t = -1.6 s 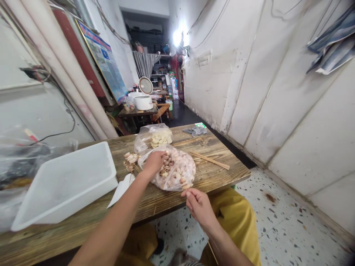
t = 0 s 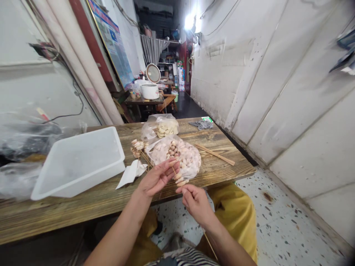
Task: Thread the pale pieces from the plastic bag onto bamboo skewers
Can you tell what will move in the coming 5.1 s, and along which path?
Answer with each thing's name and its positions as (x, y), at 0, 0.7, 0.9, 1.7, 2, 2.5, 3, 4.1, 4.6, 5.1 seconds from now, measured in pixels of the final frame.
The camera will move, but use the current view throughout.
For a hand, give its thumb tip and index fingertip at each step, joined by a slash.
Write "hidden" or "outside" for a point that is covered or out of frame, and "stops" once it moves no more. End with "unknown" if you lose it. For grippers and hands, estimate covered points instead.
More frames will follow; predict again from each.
bamboo skewer with pale pieces: (181, 183) (183, 185) (184, 187) (193, 175) (194, 175) (194, 175) (195, 175) (180, 180) stops
left hand: (170, 164)/(174, 159) (173, 167)/(176, 161) (173, 170)/(177, 163) (164, 163)/(164, 159) (170, 156)/(171, 153) (175, 151)/(174, 153) (175, 153)/(175, 152) (170, 161)/(170, 158) stops
right hand: (182, 188)/(176, 193) (184, 191)/(178, 197) (184, 193)/(178, 198) (192, 180)/(186, 184) (194, 180)/(189, 183) unknown

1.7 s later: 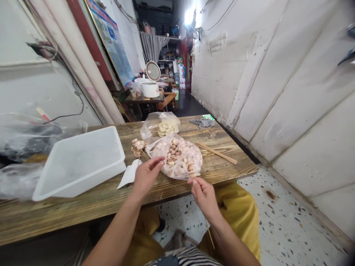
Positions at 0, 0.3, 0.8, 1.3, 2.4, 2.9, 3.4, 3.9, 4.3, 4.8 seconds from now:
bamboo skewer with pale pieces: (194, 174) (195, 174) (195, 175) (196, 175) (181, 180) stops
left hand: (164, 163)/(164, 159) (171, 155)/(171, 152) (175, 151)/(175, 152) (176, 152)/(176, 151) (170, 161)/(171, 158) (171, 162)/(171, 159) (169, 161)/(171, 158) (169, 163)/(172, 159) stops

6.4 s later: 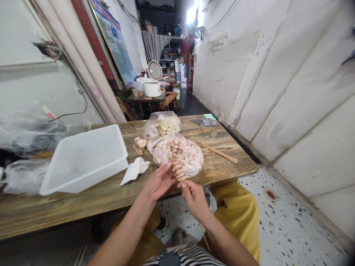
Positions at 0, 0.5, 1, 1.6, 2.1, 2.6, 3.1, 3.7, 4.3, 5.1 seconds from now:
bamboo skewer with pale pieces: (181, 177) (178, 180) (177, 182) (178, 177) (178, 172) (178, 177) (179, 179) (179, 180) (177, 181) (173, 181)
left hand: (171, 164)/(176, 160) (170, 163)/(175, 163) (170, 164)/(174, 164) (179, 167)/(182, 166) (181, 171)/(190, 177) (179, 164)/(184, 167) unknown
right hand: (183, 185)/(178, 190) (179, 188)/(175, 194) (178, 189)/(176, 199) (181, 187)/(177, 196) (182, 187)/(175, 193) (181, 188)/(176, 196) (181, 188)/(174, 194) (180, 189)/(173, 193) (178, 193)/(171, 199) (177, 194)/(171, 201)

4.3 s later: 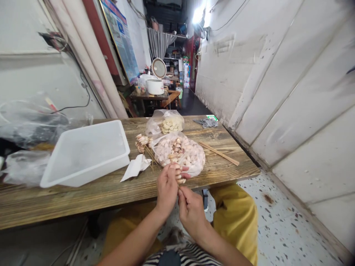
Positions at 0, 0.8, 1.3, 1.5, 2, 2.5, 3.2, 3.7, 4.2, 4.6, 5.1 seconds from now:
bamboo skewer with pale pieces: (180, 180) (176, 180) (197, 171) (204, 168) (201, 172) (192, 174) (191, 175) (186, 176) (183, 178) stops
left hand: (173, 164)/(180, 167) (168, 161)/(174, 161) (163, 152)/(163, 147) (173, 152)/(175, 151) (172, 156)/(174, 157) (177, 155)/(180, 153) (173, 161)/(174, 162) (178, 160)/(180, 158) (173, 154)/(175, 153) stops
right hand: (180, 192)/(173, 199) (180, 193)/(173, 200) (197, 181)/(192, 184) (205, 179)/(200, 182) (202, 181)/(197, 186) (196, 184)/(191, 189) (194, 185)/(189, 190) (189, 188)/(184, 193) (188, 190)/(182, 195) stops

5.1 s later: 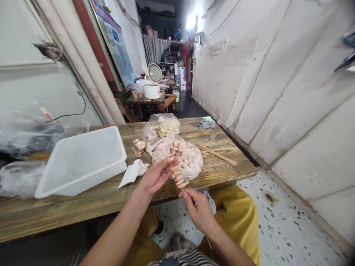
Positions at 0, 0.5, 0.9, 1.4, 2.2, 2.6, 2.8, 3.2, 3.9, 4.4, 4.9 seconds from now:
bamboo skewer with pale pieces: (180, 182) (180, 182) (181, 183) (182, 183) (180, 183) (182, 181) (179, 183) (178, 185) (178, 183) (175, 181) (172, 184)
right hand: (184, 193)/(179, 199) (185, 195)/(178, 200) (186, 195)/(179, 199) (187, 195)/(180, 199) (186, 195)/(179, 198) (188, 194)/(182, 199) (184, 196)/(179, 200) (183, 200)/(176, 200) (182, 199)/(176, 200) (179, 194)/(174, 200) (174, 197)/(167, 203)

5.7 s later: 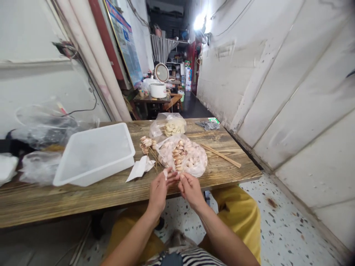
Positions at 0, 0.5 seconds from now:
bamboo skewer with pale pieces: (178, 164) (162, 173)
left hand: (166, 170)/(171, 166) (155, 162)/(160, 163)
right hand: (180, 175)/(175, 181) (164, 181)/(162, 189)

